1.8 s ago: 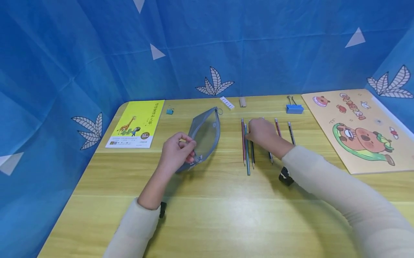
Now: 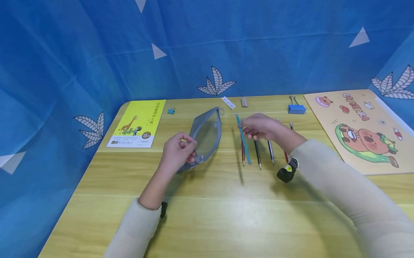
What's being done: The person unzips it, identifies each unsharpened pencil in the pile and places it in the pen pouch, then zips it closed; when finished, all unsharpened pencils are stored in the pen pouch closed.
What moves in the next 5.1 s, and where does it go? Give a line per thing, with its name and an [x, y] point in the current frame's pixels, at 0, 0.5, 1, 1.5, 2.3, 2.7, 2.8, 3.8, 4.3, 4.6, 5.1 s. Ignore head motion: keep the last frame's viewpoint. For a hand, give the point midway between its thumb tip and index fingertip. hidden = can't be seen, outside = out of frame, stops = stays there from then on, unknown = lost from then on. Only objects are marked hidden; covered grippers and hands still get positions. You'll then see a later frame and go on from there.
gray mesh zippered pen pouch: [204, 138] [204, 138] [203, 137] [203, 138] [204, 138] [205, 139] [206, 141] [201, 144] [190, 144] [185, 145] [184, 143]
teal unsharpened pencil: [244, 140] [220, 141] [209, 140] hidden hidden hidden hidden hidden hidden hidden hidden
left hand: [197, 142] [198, 143] [198, 143] [198, 143] [195, 143] [194, 146] [194, 147] [182, 138] [214, 150] [222, 149] [218, 143]
right hand: [241, 127] [220, 128] [215, 124] [216, 124] [231, 116] [228, 113] [229, 113] [233, 131] [226, 136] [224, 140] [222, 139]

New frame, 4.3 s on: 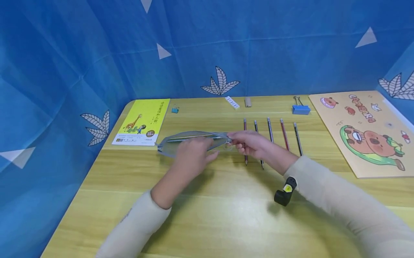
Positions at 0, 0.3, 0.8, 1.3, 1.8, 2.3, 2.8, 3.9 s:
gray mesh zippered pen pouch: [193, 143] [189, 144] [187, 142] [186, 139] [188, 140] [201, 134] stops
left hand: [217, 149] [225, 148] [221, 142] [222, 139] [216, 141] [196, 142] [178, 143] [165, 149]
right hand: [229, 136] [227, 140] [225, 139] [224, 138] [226, 139] [237, 133] [241, 132] [237, 143]

